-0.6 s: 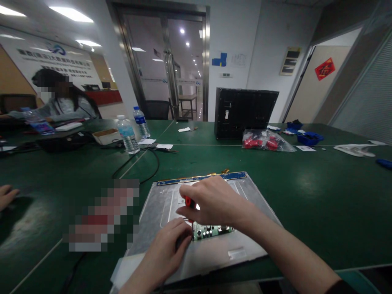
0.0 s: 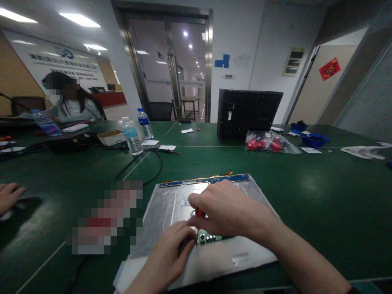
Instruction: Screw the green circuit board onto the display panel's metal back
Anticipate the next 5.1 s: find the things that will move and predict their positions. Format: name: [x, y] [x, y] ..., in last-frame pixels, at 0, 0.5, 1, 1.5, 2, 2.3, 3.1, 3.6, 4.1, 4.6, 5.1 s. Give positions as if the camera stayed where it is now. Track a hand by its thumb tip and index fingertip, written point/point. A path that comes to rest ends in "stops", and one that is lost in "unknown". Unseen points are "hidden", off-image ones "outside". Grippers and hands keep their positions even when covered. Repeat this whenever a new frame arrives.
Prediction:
right hand: [190, 223]/[200, 212] [195, 219]/[194, 211] [195, 219]/[193, 209] [192, 220]/[193, 208] [184, 227]/[194, 208] [190, 225]/[194, 209] [194, 219]/[192, 207] [188, 224]/[193, 208] [183, 221]/[198, 210] [192, 214]/[195, 206] [193, 219]/[190, 207]

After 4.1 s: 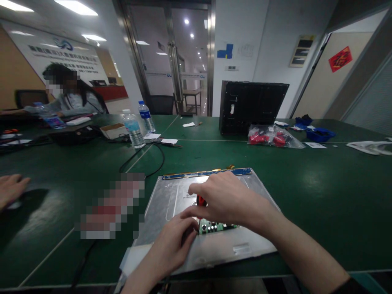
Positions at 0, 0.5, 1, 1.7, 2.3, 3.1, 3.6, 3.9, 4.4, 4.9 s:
right hand: [185, 212]/[199, 202] [193, 205]/[196, 198] [195, 210]/[191, 199] [192, 203]/[195, 195] [193, 214]/[193, 202] [194, 209]/[189, 200] [183, 220]/[187, 204] [190, 208]/[190, 200] [187, 216]/[194, 202] [186, 210]/[195, 197]

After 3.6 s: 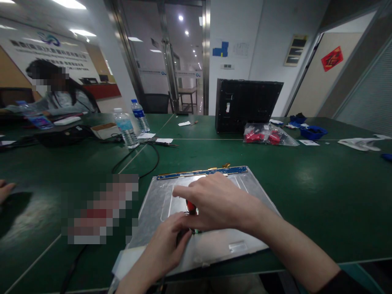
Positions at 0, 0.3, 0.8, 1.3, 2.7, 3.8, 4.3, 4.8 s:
right hand: [177, 221]/[181, 204] [184, 208]/[184, 200] [181, 216]/[188, 202] [180, 210]/[189, 197] [179, 217]/[188, 198] [184, 207]/[184, 196] [182, 208]/[183, 197] [186, 207]/[186, 197]

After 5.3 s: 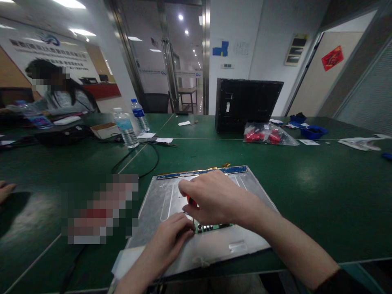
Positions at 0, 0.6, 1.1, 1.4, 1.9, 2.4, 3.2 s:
orange-handled screwdriver: [190, 200] [193, 202] [191, 200] [201, 184] [259, 164] [270, 208] [263, 217]
left hand: [190, 230]/[194, 234] [189, 230]/[194, 235] [189, 231]/[195, 234] [189, 230]/[194, 235] [188, 231]/[193, 233] [170, 232]/[172, 211] [172, 204]/[170, 208]
right hand: [188, 204]/[188, 198] [191, 205]/[188, 198] [186, 210]/[187, 198] [191, 193]/[193, 180] [243, 170]/[250, 164] [271, 209]/[264, 205] [262, 216]/[257, 208]

